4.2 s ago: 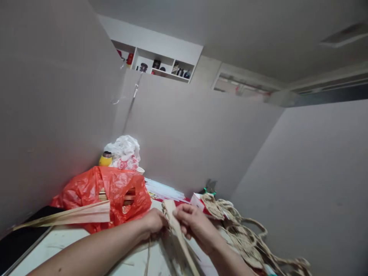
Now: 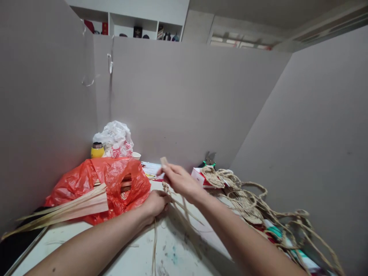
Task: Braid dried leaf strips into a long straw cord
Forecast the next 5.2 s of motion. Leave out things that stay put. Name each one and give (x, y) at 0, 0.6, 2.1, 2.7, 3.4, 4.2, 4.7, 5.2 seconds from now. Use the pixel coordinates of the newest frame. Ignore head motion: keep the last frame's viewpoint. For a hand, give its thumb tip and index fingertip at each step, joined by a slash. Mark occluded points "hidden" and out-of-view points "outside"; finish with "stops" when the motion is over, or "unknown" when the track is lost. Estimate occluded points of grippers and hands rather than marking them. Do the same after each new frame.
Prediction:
braided straw cord: (168, 195) (172, 198) (175, 197) stops
wide dried leaf strip: (185, 209) (188, 226) (200, 239) (201, 242) (206, 248) (196, 246) (190, 244) (189, 244)
left hand: (173, 195)/(174, 199) (176, 196)/(169, 203) (175, 197)/(170, 202) (176, 198)/(170, 206) (178, 199)/(173, 205) (178, 200)/(174, 207) (180, 201)/(178, 205) (182, 201)/(177, 199)
right hand: (160, 166)/(157, 177) (183, 193)/(184, 195) (181, 199)/(183, 201) (179, 201)/(179, 203) (180, 198)/(182, 208) (175, 207)/(176, 216) (180, 198)/(185, 213) (175, 198)/(179, 207)

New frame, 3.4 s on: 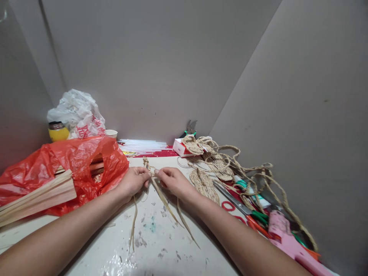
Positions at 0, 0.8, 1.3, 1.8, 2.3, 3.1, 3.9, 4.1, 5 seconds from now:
braided straw cord: (153, 173) (152, 174) (151, 174) (151, 173) (150, 174) (151, 172) (154, 173) (153, 175) (147, 178)
wide dried leaf strip: (180, 213) (171, 213) (165, 214) (164, 213) (157, 217) hidden hidden hidden hidden
left hand: (154, 173)/(149, 181) (154, 175)/(149, 182) (155, 176)/(153, 179) (157, 175)/(154, 174) (153, 178)/(153, 174) (158, 179)/(161, 178) (154, 178)/(156, 178) (152, 177)/(154, 181) (151, 184)/(149, 189)
right hand: (156, 172)/(158, 182) (151, 182)/(153, 190) (156, 172)/(161, 186) (151, 173)/(155, 182) (152, 176)/(155, 182) (154, 175)/(161, 178) (153, 175)/(158, 179) (151, 176)/(157, 181) (152, 186)/(155, 194)

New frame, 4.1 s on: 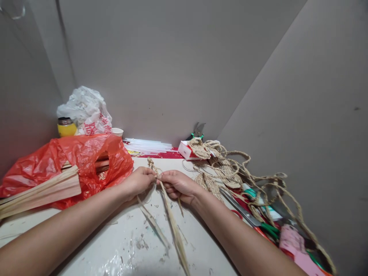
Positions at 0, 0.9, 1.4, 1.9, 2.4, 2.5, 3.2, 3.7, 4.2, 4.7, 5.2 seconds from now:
braided straw cord: (158, 176) (151, 179) (153, 182) stops
left hand: (156, 178)/(159, 182) (154, 185)/(153, 190) (155, 183)/(152, 188) (159, 182)/(152, 184) (157, 185)/(155, 189) (157, 187)/(155, 192) (165, 188)/(163, 198) (156, 180)/(155, 186) (155, 183)/(152, 189) stops
right hand: (156, 177)/(161, 183) (156, 187)/(159, 195) (153, 191)/(156, 201) (159, 174)/(164, 184) (156, 183)/(164, 189) (157, 184)/(162, 190) (155, 184)/(163, 189) (155, 183)/(159, 188) (154, 185)/(160, 193) (159, 186)/(163, 194) (158, 189)/(160, 201)

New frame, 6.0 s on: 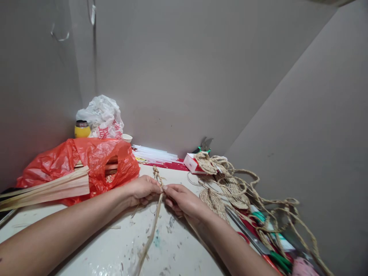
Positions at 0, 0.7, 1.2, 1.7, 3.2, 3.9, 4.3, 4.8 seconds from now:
left hand: (167, 192)/(157, 190) (162, 201)/(158, 204) (164, 193)/(160, 198) (163, 193)/(160, 199) (169, 194)/(160, 194) (160, 198)/(156, 203) unknown
right hand: (162, 186)/(167, 199) (161, 192)/(170, 199) (163, 193)/(166, 198) (162, 195)/(165, 202) (170, 183)/(173, 194) (162, 194)/(165, 205) (163, 195)/(173, 203) (163, 194)/(165, 200)

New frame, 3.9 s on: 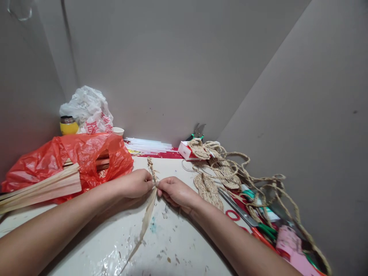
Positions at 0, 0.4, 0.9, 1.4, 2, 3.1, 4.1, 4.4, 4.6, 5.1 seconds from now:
braided straw cord: (155, 182) (155, 179) (156, 179) (157, 177) (157, 179) hidden hidden hidden hidden (147, 174)
bunch of dried leaf strips: (46, 187) (46, 187) (46, 187) (46, 187) (46, 187) (46, 187) (74, 197) (76, 194) stops
narrow dried leaf strip: hidden hidden hidden hidden hidden hidden (30, 197) (28, 197) (33, 176) (142, 227)
right hand: (156, 184)/(159, 194) (157, 184)/(167, 192) (157, 184)/(158, 189) (158, 182)/(159, 187) (156, 185)/(159, 192) (107, 177)/(108, 181) (87, 164)/(93, 167) (69, 178)/(71, 170) (62, 172)/(63, 174) (142, 174)/(153, 160)

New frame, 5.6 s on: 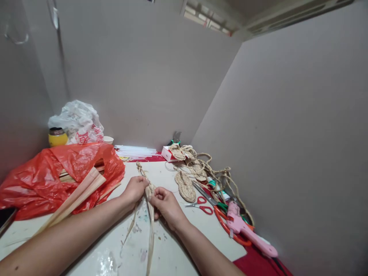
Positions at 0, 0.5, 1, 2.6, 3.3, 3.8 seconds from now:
braided straw cord: (145, 181) (146, 180) (146, 180) (146, 180) (138, 204) (145, 181)
narrow dried leaf strip: (151, 224) (146, 227) (144, 225) (162, 200) (131, 178) (161, 199)
left hand: (150, 181)/(148, 185) (150, 179)/(148, 184) (150, 180)/(148, 184) (151, 179)/(147, 185) (154, 173)/(154, 177) (148, 182)/(147, 188)
right hand: (148, 195)/(155, 198) (148, 194)/(152, 205) (148, 196)/(149, 204) (167, 195)/(165, 202) (112, 177)/(117, 180) (152, 183)/(151, 187)

